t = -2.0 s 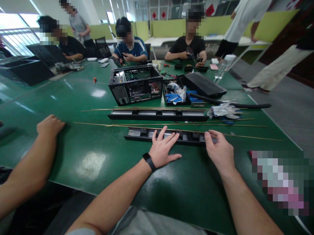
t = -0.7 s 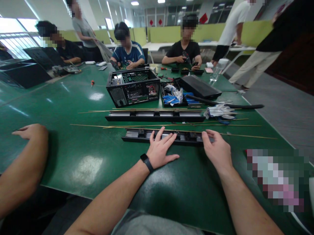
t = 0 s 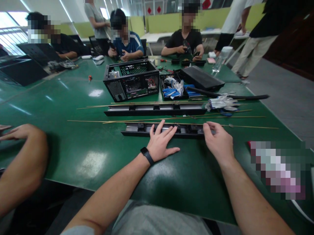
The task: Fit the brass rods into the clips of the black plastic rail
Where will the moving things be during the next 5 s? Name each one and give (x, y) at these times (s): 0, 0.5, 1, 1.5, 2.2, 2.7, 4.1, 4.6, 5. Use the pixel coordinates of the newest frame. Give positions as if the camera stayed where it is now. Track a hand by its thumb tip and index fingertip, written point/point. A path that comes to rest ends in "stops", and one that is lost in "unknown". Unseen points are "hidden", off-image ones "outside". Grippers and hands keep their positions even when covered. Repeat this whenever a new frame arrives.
long thin brass rod: (174, 123) (174, 123) (170, 124) (166, 123) (162, 123) (162, 122) (160, 124) stops

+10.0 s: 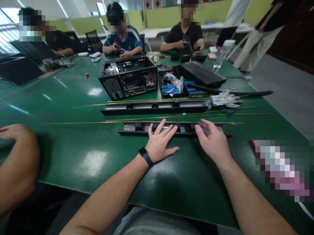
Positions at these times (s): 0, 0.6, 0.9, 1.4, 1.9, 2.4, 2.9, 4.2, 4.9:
long thin brass rod: (143, 122) (137, 122) (135, 122) (130, 122) (126, 122) (123, 121) (119, 121) (116, 121) (114, 122)
right hand: (196, 125)/(200, 120) (195, 125)/(198, 120) (196, 124)/(201, 119) (194, 125)/(198, 120) (192, 126)/(198, 119) (194, 125)/(200, 119) (190, 128)/(195, 120) (191, 127)/(196, 120) (193, 127)/(197, 120)

